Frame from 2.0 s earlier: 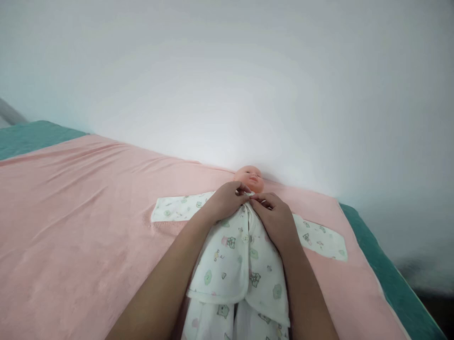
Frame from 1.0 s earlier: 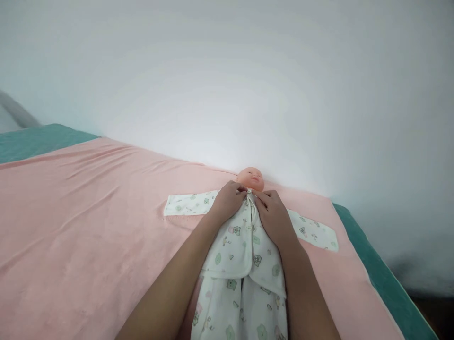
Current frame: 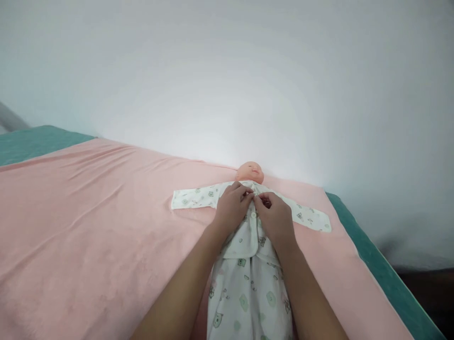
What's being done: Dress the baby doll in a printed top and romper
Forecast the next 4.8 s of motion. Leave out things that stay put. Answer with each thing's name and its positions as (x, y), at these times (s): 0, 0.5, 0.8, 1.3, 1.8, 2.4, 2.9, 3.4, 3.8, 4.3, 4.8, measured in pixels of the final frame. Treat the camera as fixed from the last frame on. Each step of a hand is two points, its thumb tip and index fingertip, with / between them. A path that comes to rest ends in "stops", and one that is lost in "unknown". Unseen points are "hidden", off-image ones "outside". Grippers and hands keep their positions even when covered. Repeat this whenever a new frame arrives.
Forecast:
left hand: (251, 193)/(254, 194) (255, 193)/(256, 196) (255, 193)/(258, 196) (256, 195)/(255, 190) (253, 201)/(253, 192) (248, 206)/(251, 202) (253, 223)/(255, 222) (257, 225)/(257, 225) (255, 224)/(253, 223) (254, 226)/(253, 223) (233, 210)/(236, 209)
right hand: (256, 196)/(256, 199) (260, 194)/(257, 196) (260, 195)/(257, 194) (253, 203)/(253, 195) (252, 209)/(254, 196) (256, 221)/(259, 205) (261, 226)/(260, 232) (265, 228)/(259, 225) (256, 232)/(257, 224) (255, 235)/(254, 218) (263, 214)/(264, 206)

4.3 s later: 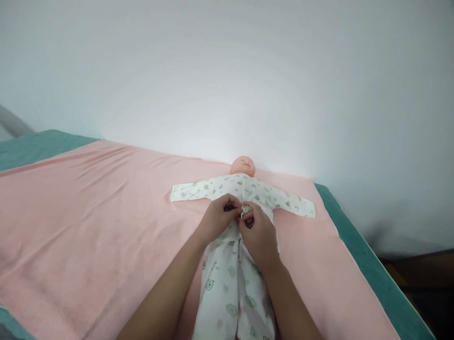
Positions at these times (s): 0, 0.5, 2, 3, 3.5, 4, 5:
left hand: (242, 209)/(242, 207) (225, 197)/(227, 197) (208, 239)/(206, 242) (199, 233)/(200, 224) (213, 182)/(223, 185) (203, 175)/(207, 174) (191, 179)/(190, 178)
right hand: (243, 217)/(243, 204) (249, 198)/(251, 193) (240, 235)/(233, 236) (285, 245)/(283, 236) (280, 199)/(280, 196) (287, 197)/(284, 193) (305, 202)/(309, 196)

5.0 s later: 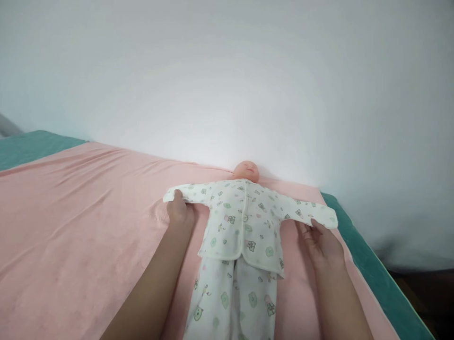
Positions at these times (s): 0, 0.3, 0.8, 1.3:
left hand: (180, 189)/(180, 188) (180, 188)/(180, 186) (195, 191)/(193, 183) (184, 261)/(184, 238)
right hand: (312, 219)/(317, 211) (317, 221)/(322, 213) (286, 212)/(292, 202) (289, 273)/(292, 247)

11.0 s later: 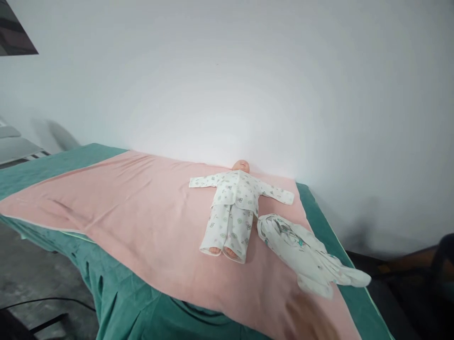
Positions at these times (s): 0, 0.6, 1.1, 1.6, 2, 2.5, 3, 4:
white printed baby top: (237, 191) (237, 191) (237, 191) (240, 196) (241, 196) (241, 195) (243, 195) (213, 205)

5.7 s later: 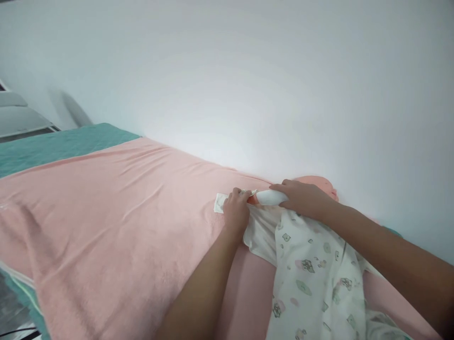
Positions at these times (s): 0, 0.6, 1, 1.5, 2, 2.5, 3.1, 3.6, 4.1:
white printed baby top: (261, 233) (263, 241) (268, 249) (400, 296) (418, 308) (403, 300) (380, 290) (440, 321) (440, 321)
baby doll: (314, 187) (303, 192) (306, 195) (314, 198) (302, 195) (297, 185) (295, 191) (302, 194) (302, 194)
white printed baby pants: (316, 283) (316, 283) (316, 283) (316, 283) (316, 283) (316, 283) (316, 283) (311, 316) (311, 326)
left hand: (243, 199)/(251, 191) (265, 207)/(265, 193) (260, 210)/(266, 195) (348, 241)/(346, 239) (346, 231)/(344, 221) (338, 218)/(340, 208) (337, 230)/(337, 219) (312, 209)/(307, 204) (329, 226)/(315, 224)
right hand: (282, 199)/(274, 196) (281, 202)/(276, 195) (337, 234)/(327, 218) (351, 246)/(351, 227) (368, 250)/(360, 229) (388, 263)/(385, 241) (377, 249)/(385, 242) (351, 239)/(344, 225) (317, 244)/(324, 216)

